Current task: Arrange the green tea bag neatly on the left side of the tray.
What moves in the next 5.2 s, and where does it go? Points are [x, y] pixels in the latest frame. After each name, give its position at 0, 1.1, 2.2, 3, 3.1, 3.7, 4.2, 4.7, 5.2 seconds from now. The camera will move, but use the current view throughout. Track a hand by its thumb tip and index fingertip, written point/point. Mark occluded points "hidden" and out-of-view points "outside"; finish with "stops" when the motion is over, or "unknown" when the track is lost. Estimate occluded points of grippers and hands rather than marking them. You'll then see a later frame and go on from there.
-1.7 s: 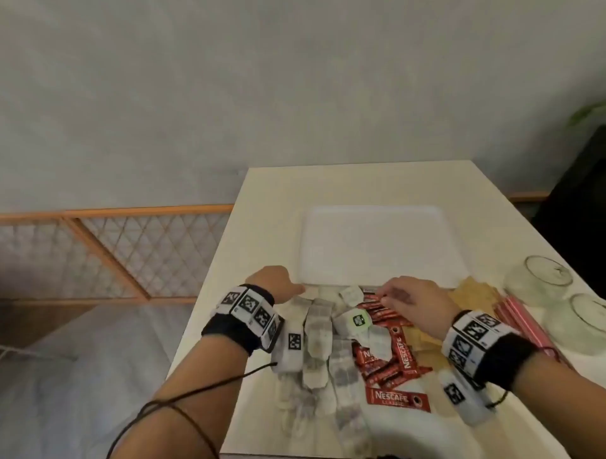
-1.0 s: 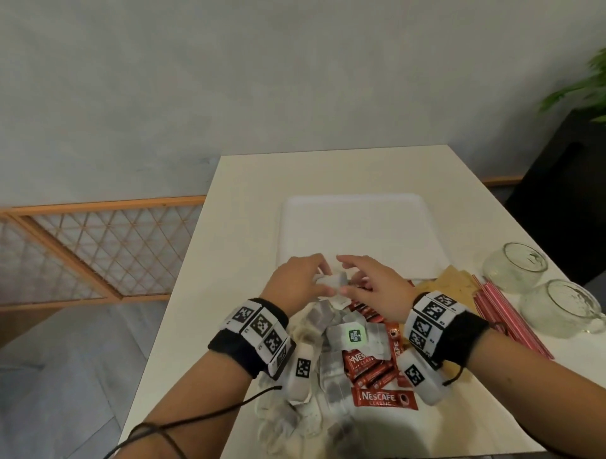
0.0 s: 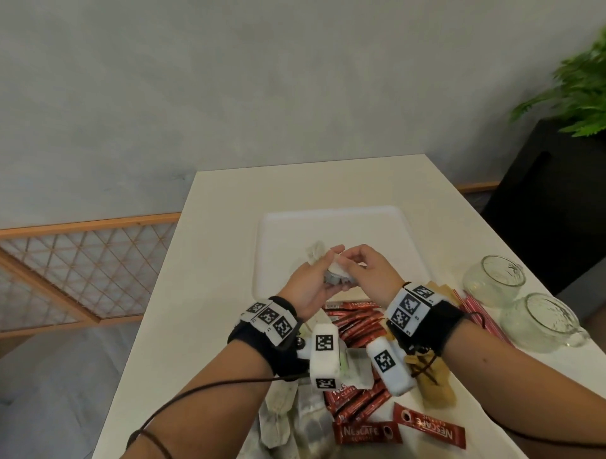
bunch of green tea bags: [329, 267] [300, 233] [264, 215] [297, 210] [291, 208] [263, 226] [255, 230] [284, 224] [309, 217]
green-tagged tea bag: hidden hidden hidden hidden [308, 210] [299, 227] [283, 215] [280, 208] [280, 208]
left hand: [332, 254]/[344, 252] [299, 228]/[299, 238] [269, 215]/[278, 218] [308, 206]/[311, 213] [304, 208]/[306, 213] [279, 228]/[279, 234] [259, 230]/[264, 231] [294, 225]/[296, 224] [316, 220]/[318, 228]
right hand: [339, 256]/[341, 257] [310, 227]/[309, 229] [282, 197]/[278, 204] [311, 216]/[311, 220] [308, 217]/[307, 222] [303, 217]/[303, 220] [287, 205]/[286, 210] [297, 214]/[297, 217] [318, 211]/[321, 219]

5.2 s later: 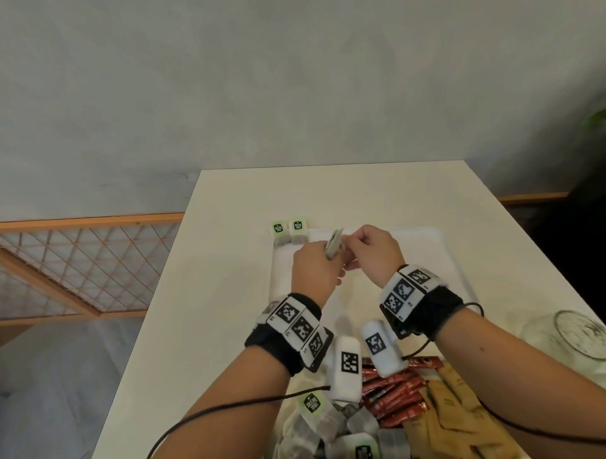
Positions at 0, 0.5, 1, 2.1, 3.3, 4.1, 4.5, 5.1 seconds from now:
bunch of green tea bags: [333, 244] [313, 237] [271, 239] [300, 243] [254, 241] [290, 237] [301, 240] [303, 238]
green-tagged tea bag: hidden [336, 254] [326, 241] [314, 225] stops
green-tagged tea bag: hidden hidden hidden [324, 242] [295, 249] [286, 239] [282, 233] [282, 233]
left hand: [342, 249]/[344, 258] [330, 246]/[331, 248] [278, 244]/[289, 244] [317, 249]/[315, 246] [262, 243]/[269, 242] [293, 242]/[299, 243] [310, 244]/[314, 251] [317, 242]/[314, 254]
right hand: [345, 237]/[347, 247] [343, 246]/[343, 245] [332, 233]/[332, 234] [328, 233]/[331, 235] [296, 239]/[299, 239] [297, 229]/[300, 232] [328, 238]/[336, 242] [335, 239]/[323, 245]

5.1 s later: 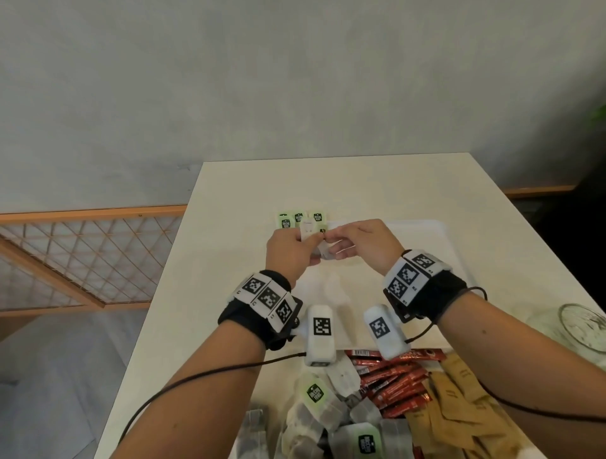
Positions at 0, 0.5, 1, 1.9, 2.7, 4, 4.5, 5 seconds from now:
green-tagged tea bag: [324, 241] [316, 246] [304, 229] stops
green-tagged tea bag: hidden [281, 238] [271, 237] [316, 236] [320, 229] [321, 223] stops
bunch of green tea bags: hidden hidden hidden hidden hidden [328, 382] [378, 374] [425, 398]
left hand: [321, 234]/[318, 246] [275, 230]/[290, 235] [265, 228]/[273, 237] [311, 227]/[308, 228] [288, 235]/[269, 219] [339, 405]/[319, 385] [393, 405]/[377, 363] outside
right hand: [340, 231]/[327, 237] [324, 235]/[322, 239] [311, 216]/[312, 220] [321, 222]/[323, 225] [321, 223]/[326, 218] [385, 416]/[384, 387] [368, 390]/[363, 351] [419, 400]/[414, 385]

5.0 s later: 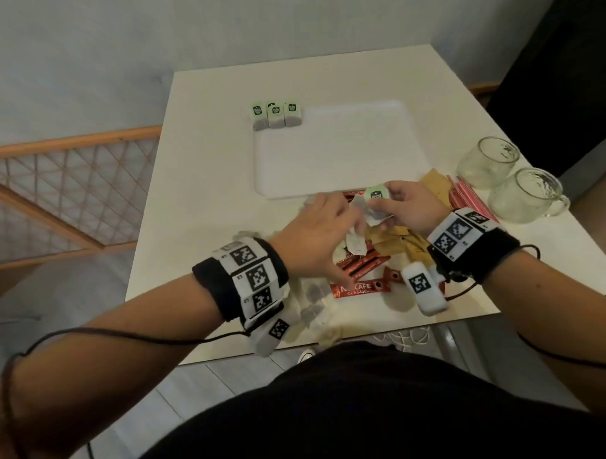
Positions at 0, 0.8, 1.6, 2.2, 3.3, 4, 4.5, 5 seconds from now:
bunch of green tea bags: [372, 203] [379, 192] [333, 163] [327, 155] [238, 135] [253, 129] [255, 131] [256, 136]
green-tagged tea bag: hidden hidden hidden hidden [270, 128] [259, 119] stops
left hand: [358, 289]/[360, 234] [336, 292]/[346, 279] [335, 140]/[349, 153] [341, 153]/[345, 145] [246, 129]/[245, 127] [256, 126]/[254, 121] [268, 128]/[267, 127] [262, 127]/[265, 126]
right hand: [367, 203]/[365, 199] [381, 187]/[380, 173] [347, 129]/[335, 151] [337, 143]/[343, 145] [276, 118]/[275, 123] [268, 116]/[265, 113] [282, 131]/[283, 125] [293, 115]/[290, 121]

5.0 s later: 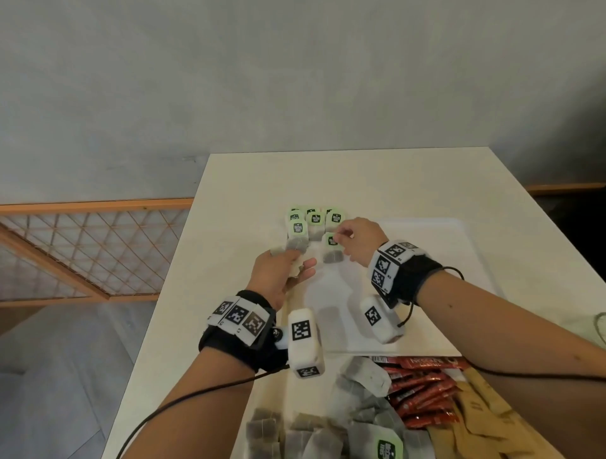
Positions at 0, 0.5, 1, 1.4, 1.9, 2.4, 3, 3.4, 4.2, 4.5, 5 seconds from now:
bunch of green tea bags: [292, 262] [287, 263] [314, 260] [326, 282] [339, 267] [307, 277] [310, 249] [314, 250] hidden hidden hidden
green-tagged tea bag: [332, 247] [315, 233] stops
green-tagged tea bag: hidden hidden [330, 250] [374, 261] [362, 274] [346, 259] [335, 230] stops
green-tagged tea bag: hidden hidden hidden hidden hidden hidden hidden hidden [333, 266] [307, 258] [297, 240]
green-tagged tea bag: hidden hidden hidden hidden hidden hidden hidden hidden [293, 268] [277, 260] [282, 250]
left hand: [300, 252]/[304, 250] [290, 250]/[297, 250] [335, 262]/[336, 254] [344, 276]/[348, 275] [360, 272]/[357, 269] [316, 260]/[320, 263] [309, 249]/[321, 243] [316, 250]/[322, 248] [288, 249]/[302, 256] [276, 242]/[276, 255] [272, 247]/[278, 240]
right hand: [337, 233]/[333, 239] [320, 221]/[318, 220] [328, 252]/[324, 252] [374, 260]/[375, 250] [374, 271]/[371, 270] [351, 247]/[351, 248] [341, 221]/[343, 219] [338, 218]/[341, 215] [336, 251]/[337, 253] [313, 244]/[312, 246] [297, 223]/[299, 221]

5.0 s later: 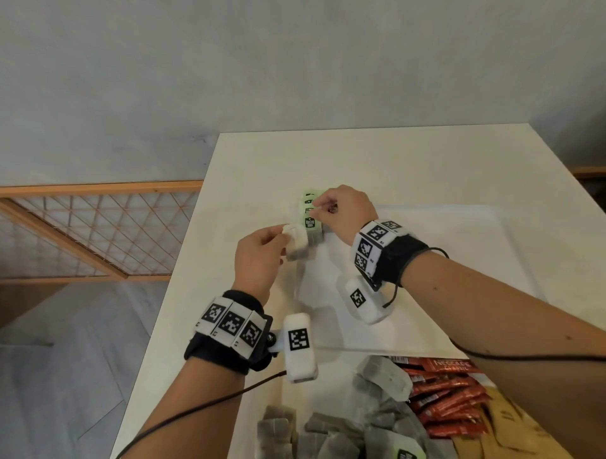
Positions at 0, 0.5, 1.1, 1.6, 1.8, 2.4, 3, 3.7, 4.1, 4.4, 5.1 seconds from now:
green-tagged tea bag: [312, 227] [312, 227] [312, 226] [312, 226] [314, 234] [337, 286] stops
green-tagged tea bag: [295, 239] [341, 234] [340, 247] [334, 224] [335, 228] [341, 255] stops
bunch of green tea bags: hidden hidden hidden hidden hidden hidden [348, 404] [411, 414] [452, 432] [478, 452] outside
left hand: [285, 236]/[292, 228] [343, 230]/[344, 222] [321, 233]/[312, 221] [304, 233]/[301, 213] [315, 247]/[309, 225] outside/[331, 407] [344, 422]/[329, 401] [415, 382]/[406, 365] [420, 420]/[422, 409] outside/[392, 422] [382, 454]/[381, 420]
right hand: [312, 209]/[314, 207] [341, 223]/[351, 227] [349, 237]/[347, 234] [341, 216]/[339, 209] [342, 222]/[347, 204] [386, 412]/[384, 390] [415, 450]/[418, 417] [420, 422]/[425, 410] [460, 413]/[463, 400] [477, 432]/[477, 426] outside

